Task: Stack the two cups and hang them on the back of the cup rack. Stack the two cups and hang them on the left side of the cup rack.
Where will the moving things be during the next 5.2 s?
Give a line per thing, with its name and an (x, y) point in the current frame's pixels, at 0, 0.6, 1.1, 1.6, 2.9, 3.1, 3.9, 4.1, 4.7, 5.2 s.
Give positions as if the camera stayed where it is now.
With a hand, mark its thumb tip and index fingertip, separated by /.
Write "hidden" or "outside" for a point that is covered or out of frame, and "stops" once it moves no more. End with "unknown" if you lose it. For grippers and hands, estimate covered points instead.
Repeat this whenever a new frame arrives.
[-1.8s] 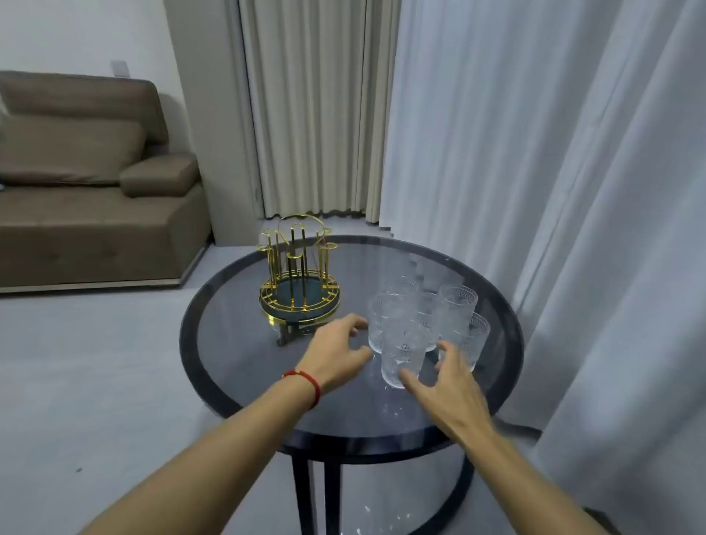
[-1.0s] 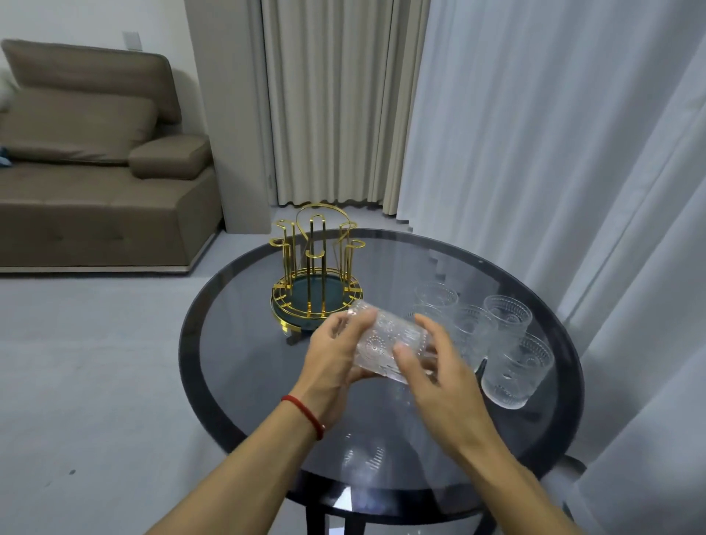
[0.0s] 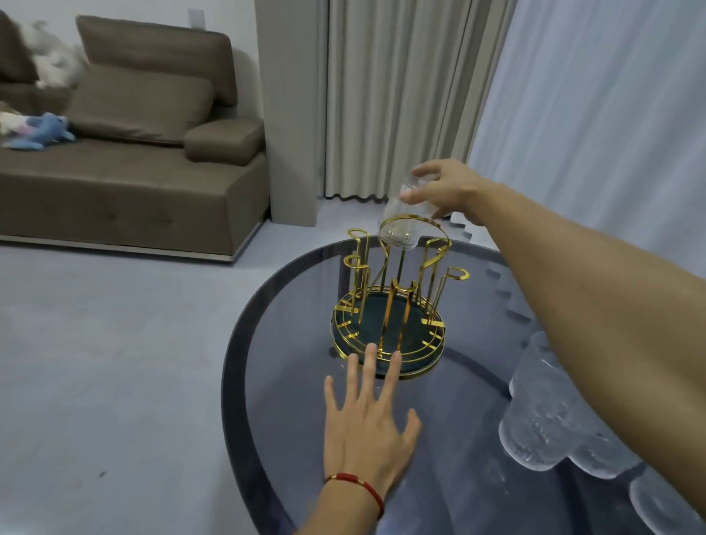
clear ribbed glass cup: (406, 214) (394, 251) (398, 254) stops
clear ribbed glass cup: (542, 425) (542, 425) (542, 425) (542, 427) (524, 410) (537, 324) (370, 182) (357, 206) (355, 259) (357, 260)
left hand: (415, 404)/(395, 348) (418, 405)/(396, 348) (416, 403)/(397, 348) (461, 422)/(437, 353) (444, 391)/(434, 381) (413, 405)/(388, 351) (406, 405)/(387, 344) stops
right hand: (402, 199)/(411, 173) (402, 248)/(381, 224) (492, 243)/(477, 241) (522, 420)/(558, 380) (552, 398)/(557, 359) (559, 306)/(578, 281) (360, 154)/(392, 130) (338, 190)/(363, 159) (357, 245)/(350, 215) (375, 228)/(371, 200)

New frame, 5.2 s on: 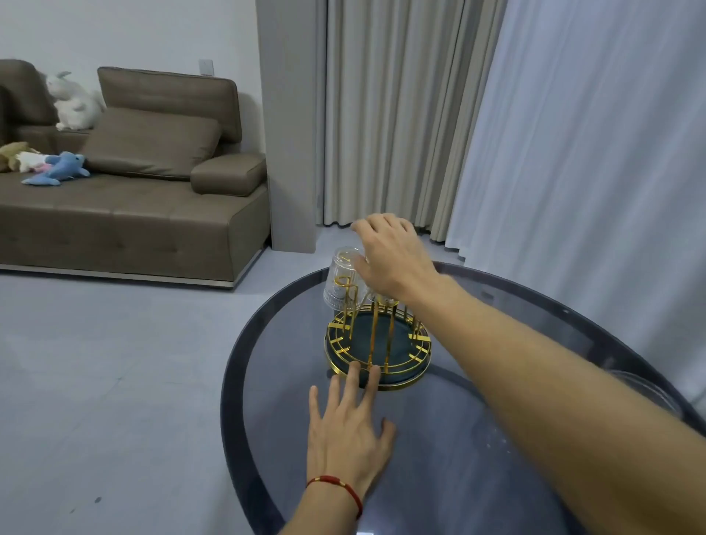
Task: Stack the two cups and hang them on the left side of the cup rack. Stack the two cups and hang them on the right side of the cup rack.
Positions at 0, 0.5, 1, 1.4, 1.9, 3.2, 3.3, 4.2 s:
clear ribbed glass cup: (691, 503) (691, 503) (668, 491) (682, 478) (482, 436) (431, 265) (428, 266) (421, 286)
left hand: (389, 414)/(373, 360) (390, 426)/(371, 382) (499, 468)/(487, 413) (550, 473)/(514, 420) (488, 419)/(460, 385) (400, 404)/(387, 358) (398, 404)/(387, 359) (392, 413)/(387, 361)
right hand: (360, 251)/(357, 226) (531, 465)/(515, 423) (613, 487)/(695, 475) (619, 485)/(690, 440) (513, 420)/(490, 390) (421, 253)/(439, 227) (421, 256)/(436, 230) (443, 279)/(449, 248)

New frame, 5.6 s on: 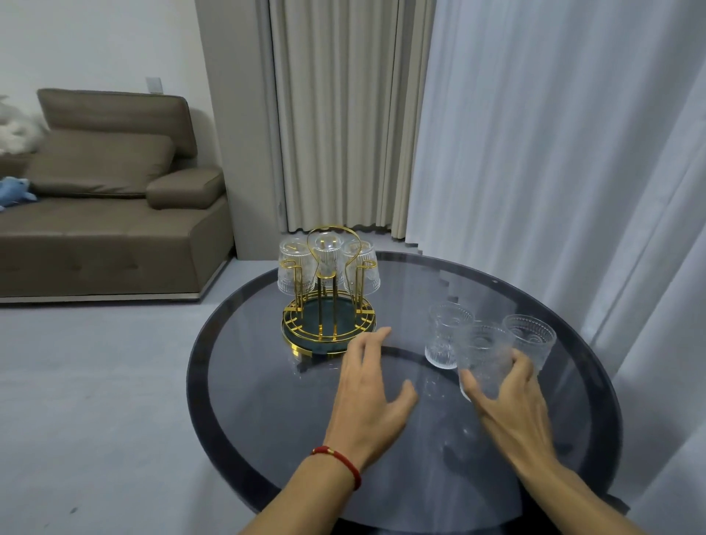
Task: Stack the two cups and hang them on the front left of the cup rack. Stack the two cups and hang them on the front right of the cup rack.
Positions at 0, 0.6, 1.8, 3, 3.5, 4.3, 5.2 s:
clear ribbed glass cup: (483, 360) (380, 344) (295, 280) (295, 287) stops
clear ribbed glass cup: (526, 344) (526, 344) (526, 344) (525, 348) (545, 339) (384, 315) (352, 278)
left hand: (411, 381)/(393, 328) (342, 315)/(350, 321) (345, 369)/(329, 331) (387, 396)/(385, 343) (375, 395)/(371, 353) (331, 336)/(345, 344) (356, 378)/(339, 339)
right hand: (461, 374)/(502, 357) (391, 331)/(389, 309) (282, 267)/(297, 238) (502, 354)/(569, 356) (511, 345)/(565, 339) (392, 311)/(420, 279) (348, 267)/(376, 240)

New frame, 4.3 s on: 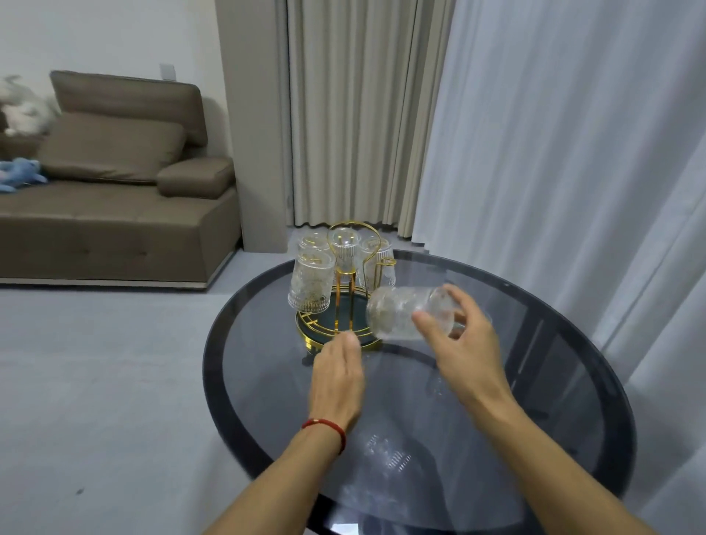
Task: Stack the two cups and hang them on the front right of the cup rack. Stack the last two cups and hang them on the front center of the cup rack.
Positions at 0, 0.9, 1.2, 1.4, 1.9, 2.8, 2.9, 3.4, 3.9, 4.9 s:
clear ribbed glass cup: (411, 313) (375, 275) (377, 284) (377, 288) (377, 288) (377, 288) (377, 288) (377, 288) (377, 288) (383, 282)
clear ribbed glass cup: (463, 334) (463, 334) (463, 334) (463, 334) (465, 333) (394, 351) (389, 344) (359, 262) (346, 285) (346, 295)
left hand: (352, 331)/(363, 340) (371, 375)/(354, 335) (373, 375)/(356, 336) (372, 376)/(358, 337) (376, 375)/(377, 345) (389, 338)/(384, 326) (382, 329)/(382, 324) (332, 318)/(346, 322) (345, 340)/(342, 335) (386, 372)/(373, 333)
right hand: (416, 310)/(443, 279) (368, 263)/(396, 238) (364, 270)/(392, 245) (384, 284)/(406, 255) (440, 349)/(500, 329) (406, 355)/(410, 330) (404, 342)/(409, 321) (353, 251)/(373, 220) (326, 268)/(340, 239) (369, 269)/(382, 245)

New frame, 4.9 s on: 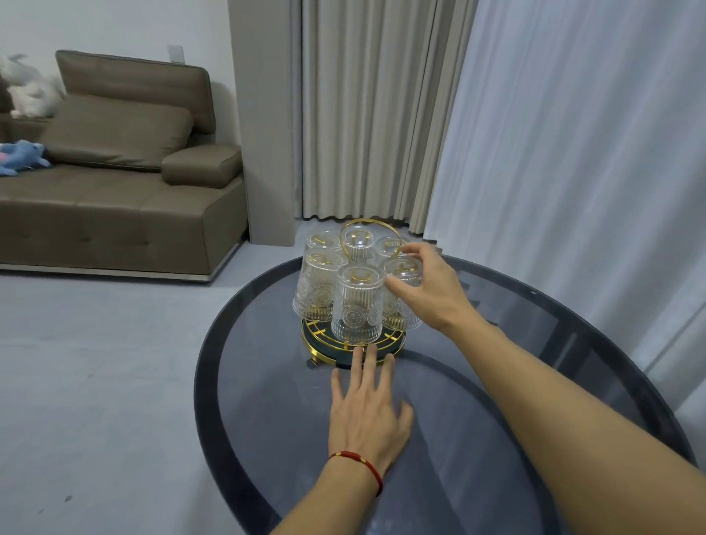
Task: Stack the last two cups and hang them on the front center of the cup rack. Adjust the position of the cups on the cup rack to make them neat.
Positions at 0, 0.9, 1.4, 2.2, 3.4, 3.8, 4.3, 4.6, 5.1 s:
right hand: (385, 276)/(401, 248) (408, 285)/(407, 266) (426, 277)/(421, 265) (389, 249)/(389, 238) (401, 254)/(390, 232) (400, 256)/(392, 231) (404, 254)/(394, 230) (384, 201)/(371, 219) (355, 192)/(357, 241)

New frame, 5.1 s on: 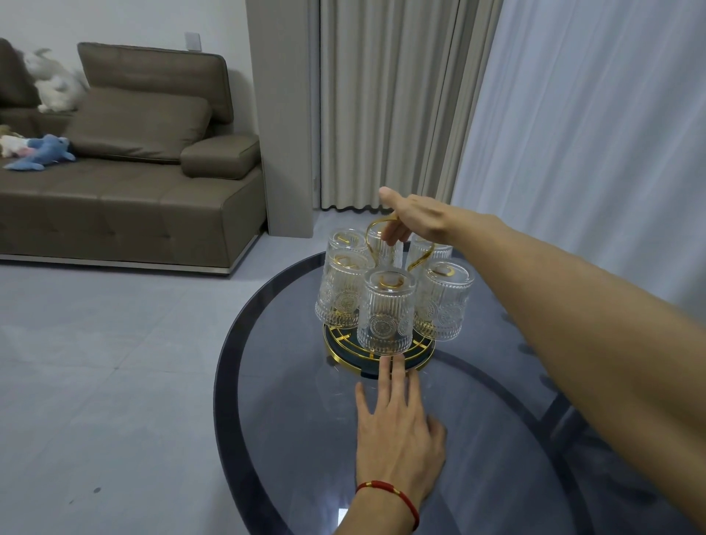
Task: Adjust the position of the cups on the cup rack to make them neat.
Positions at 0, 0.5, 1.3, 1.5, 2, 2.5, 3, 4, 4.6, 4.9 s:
right hand: (383, 187)/(384, 241) (387, 189)/(385, 240) (403, 179)/(394, 219) (406, 180)/(395, 219) (394, 185)/(386, 215) (347, 198)/(361, 229) (344, 197)/(358, 226) (375, 238)/(392, 262) (365, 241)/(369, 254) (364, 240)/(370, 260)

